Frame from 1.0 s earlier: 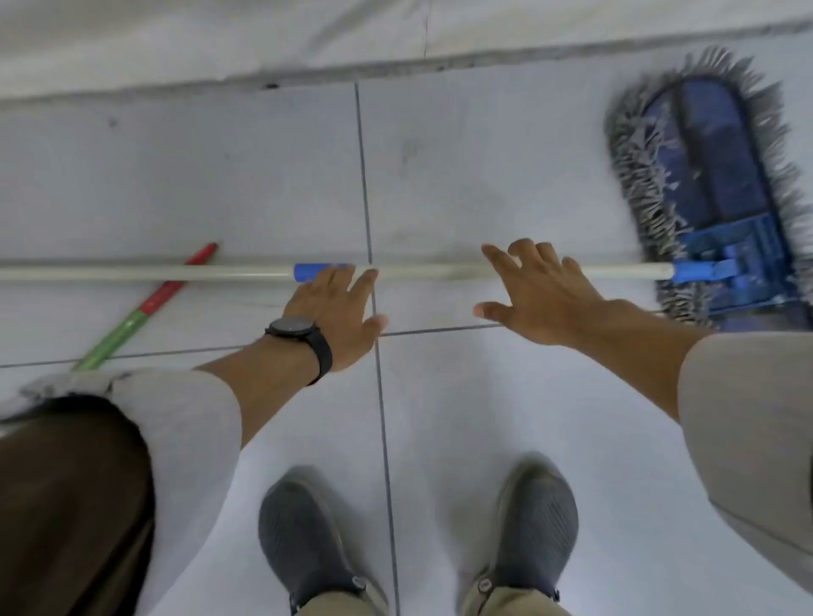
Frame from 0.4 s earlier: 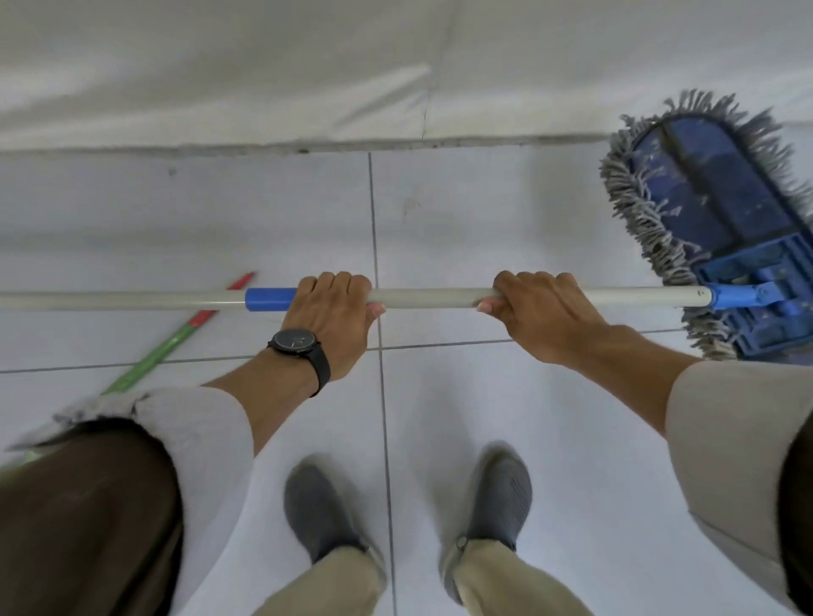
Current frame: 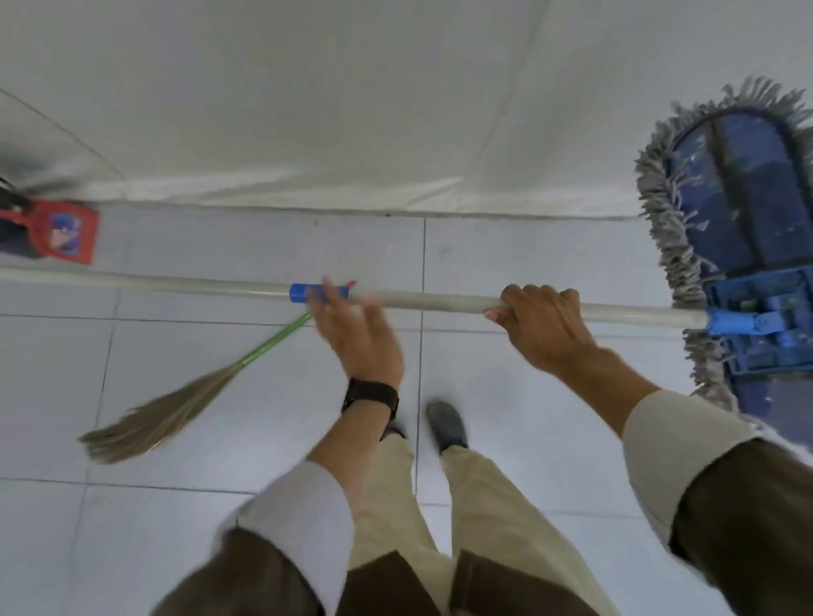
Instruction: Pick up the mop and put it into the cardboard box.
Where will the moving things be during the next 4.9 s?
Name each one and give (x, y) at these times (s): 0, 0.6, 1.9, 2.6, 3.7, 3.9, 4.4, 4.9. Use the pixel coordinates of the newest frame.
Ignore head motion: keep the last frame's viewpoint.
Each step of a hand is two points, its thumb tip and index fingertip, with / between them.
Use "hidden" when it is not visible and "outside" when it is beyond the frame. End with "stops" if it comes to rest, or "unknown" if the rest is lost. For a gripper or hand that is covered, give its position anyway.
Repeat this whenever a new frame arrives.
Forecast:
blue flat mop with white handle: (464, 304) (46, 453) outside outside outside outside outside outside
left hand: (363, 298)/(336, 283) outside outside outside outside outside outside outside
right hand: (494, 308)/(515, 315) (111, 412)/(157, 398) outside outside outside outside outside outside

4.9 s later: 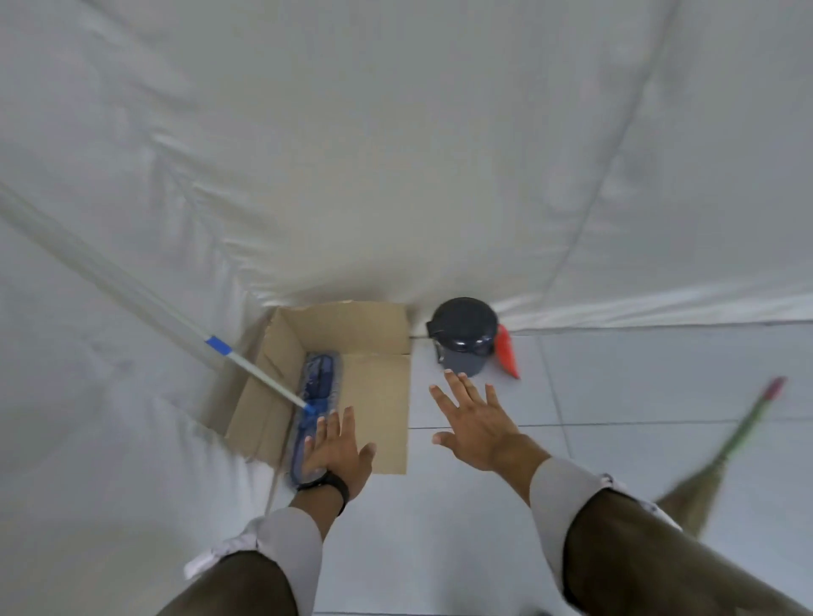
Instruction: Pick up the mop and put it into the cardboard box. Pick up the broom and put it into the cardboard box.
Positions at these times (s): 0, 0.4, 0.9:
left hand: (378, 441)/(353, 406) (692, 504)/(648, 453) outside
right hand: (443, 437)/(445, 386) outside/(805, 458) outside

